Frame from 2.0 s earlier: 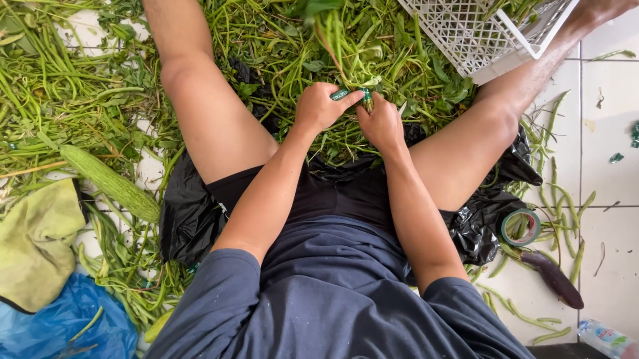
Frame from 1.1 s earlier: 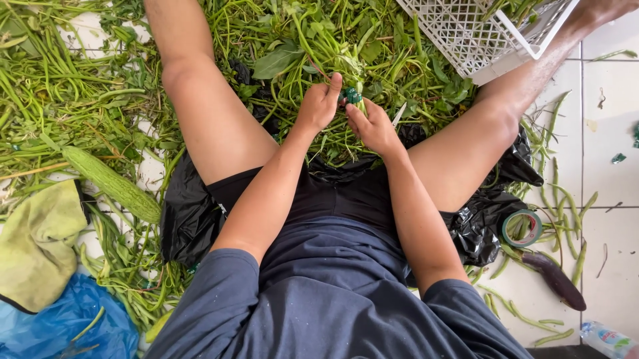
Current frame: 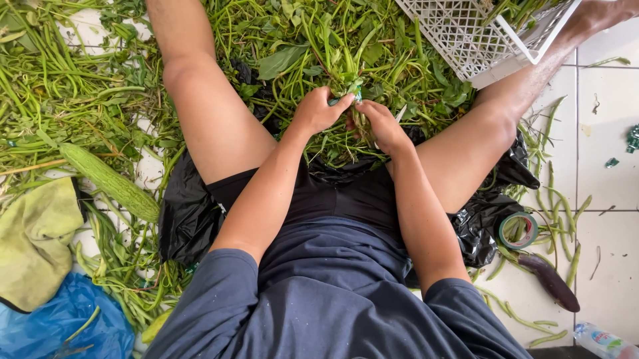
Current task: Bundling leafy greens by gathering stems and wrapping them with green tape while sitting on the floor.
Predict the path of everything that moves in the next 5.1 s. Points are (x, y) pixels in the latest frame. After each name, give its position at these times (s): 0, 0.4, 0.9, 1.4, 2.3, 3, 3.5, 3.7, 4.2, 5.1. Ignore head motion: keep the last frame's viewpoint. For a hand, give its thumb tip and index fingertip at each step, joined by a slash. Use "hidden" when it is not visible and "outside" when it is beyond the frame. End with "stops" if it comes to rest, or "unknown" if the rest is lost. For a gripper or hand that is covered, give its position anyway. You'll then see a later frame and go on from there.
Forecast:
bundle of leafy green stems: (344, 70) (343, 64) (342, 57) (342, 64) (332, 67) (342, 64) (322, 64) (332, 59) (329, 58) (344, 67)
left hand: (355, 93)/(331, 111) (358, 91)/(338, 111) (345, 86)/(342, 108) (350, 108)/(332, 117) (360, 98)/(333, 123) (363, 98)/(330, 119) (359, 92)/(328, 118) (370, 102)/(343, 121) (356, 92)/(335, 113) (356, 93)/(329, 118)
right hand: (356, 102)/(348, 106) (358, 100)/(353, 107) (361, 96)/(373, 83) (352, 102)/(346, 116) (348, 117)/(348, 121) (353, 111)/(356, 124) (344, 118)/(355, 117) (349, 119)/(347, 127) (354, 109)/(366, 114) (351, 110)/(353, 127)

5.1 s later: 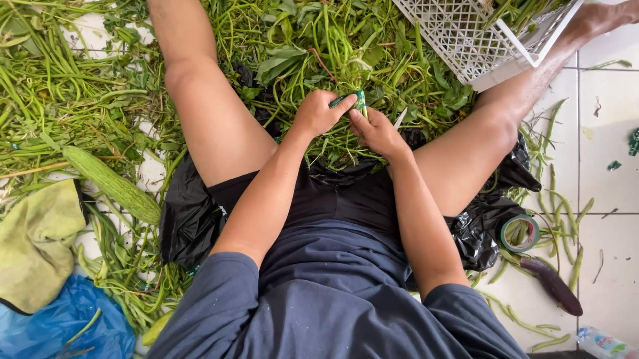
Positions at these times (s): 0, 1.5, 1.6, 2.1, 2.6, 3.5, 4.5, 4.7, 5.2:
bundle of leafy green stems: (344, 68) (335, 59) (334, 62) (337, 61) (333, 65) stops
roll of green tape: (337, 102) (336, 100) (340, 103) (341, 101) (336, 111) (324, 123) stops
scissors: (398, 121) (398, 121) (398, 121) (398, 121) (398, 121) (417, 95) (357, 113) (356, 116) (355, 124)
left hand: (357, 94)/(330, 119) (349, 97)/(334, 107) (350, 98)/(337, 104) (346, 105)/(344, 95) (334, 110)/(340, 101) (330, 108)/(341, 98) stops
right hand: (352, 111)/(355, 127) (358, 101)/(362, 98) (361, 100)/(367, 98) (360, 99)/(377, 100) (384, 106)/(392, 112) (419, 96)/(438, 87) (348, 107)/(350, 111) (347, 112)/(349, 116) (347, 122)/(351, 116)

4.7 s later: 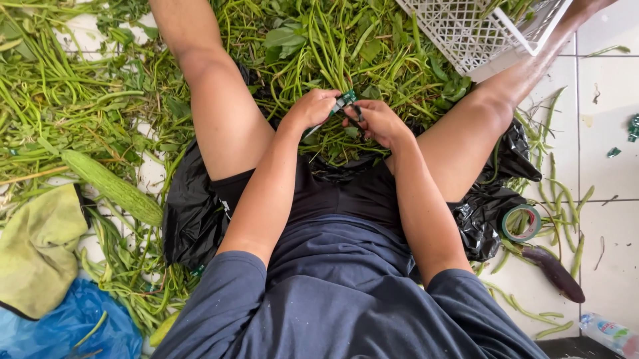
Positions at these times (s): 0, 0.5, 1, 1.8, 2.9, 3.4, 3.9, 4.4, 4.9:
bundle of leafy green stems: (332, 60) (332, 60) (332, 60) (335, 64) (448, 32) (530, 21) (557, 38) (530, 47) (567, 55)
roll of green tape: (323, 119) (321, 122) (320, 122) (322, 120) (332, 110) (333, 112) (337, 117) (336, 120) (336, 123)
scissors: (355, 113) (354, 120) (372, 112) (387, 105) stops
left hand: (330, 105)/(340, 94) (328, 108)/(339, 95) (327, 108)/(338, 94) (332, 108)/(341, 93) (330, 98)/(347, 84) (333, 99)/(348, 87) (340, 107)/(351, 96) (340, 110)/(350, 102) (338, 111)/(350, 103)
right hand: (346, 109)/(348, 113) (346, 119)/(350, 113) (365, 103)/(368, 93) (355, 113)/(361, 89) (434, 58)/(456, 65) outside (429, 66)/(459, 32) outside (566, 26)/(573, 22)

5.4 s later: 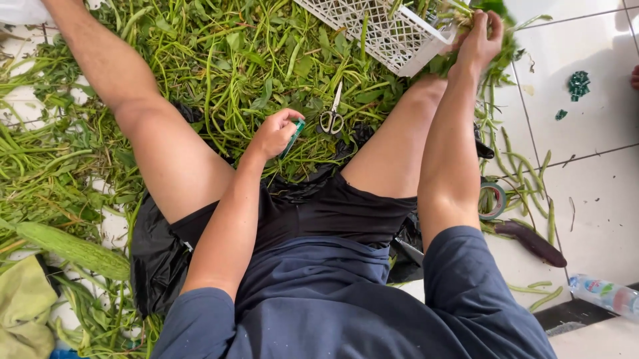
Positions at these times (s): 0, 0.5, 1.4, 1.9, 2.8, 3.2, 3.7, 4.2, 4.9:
bundle of leafy green stems: (477, 20) (445, 0) (413, 11) stops
roll of green tape: (292, 138) (293, 139) (317, 118) (408, 148) (442, 192) stops
left hand: (294, 127)/(303, 119) (296, 129)/(305, 123) (308, 123)/(314, 83) (328, 140)/(335, 109) (233, 100)/(217, 92) (245, 109)/(244, 105) (251, 102)/(253, 96) (261, 116)/(250, 100) (246, 108)/(229, 92)
right hand: (479, 14)/(487, 9) (433, 3)/outside (350, 131)/(362, 89) (420, 137)/(415, 118) (324, 107)/(336, 87) (326, 120)/(338, 86) (337, 89)/(336, 76) (305, 108)/(301, 70) (306, 77)/(303, 71)

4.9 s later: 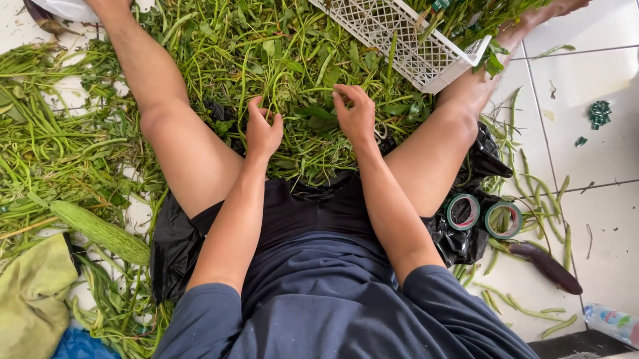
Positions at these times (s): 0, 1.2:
single long green stem: (318, 90) (400, 49)
left hand: (276, 115)/(261, 99) (281, 115)/(276, 109)
right hand: (336, 91)/(333, 85) (405, 80)/(402, 71)

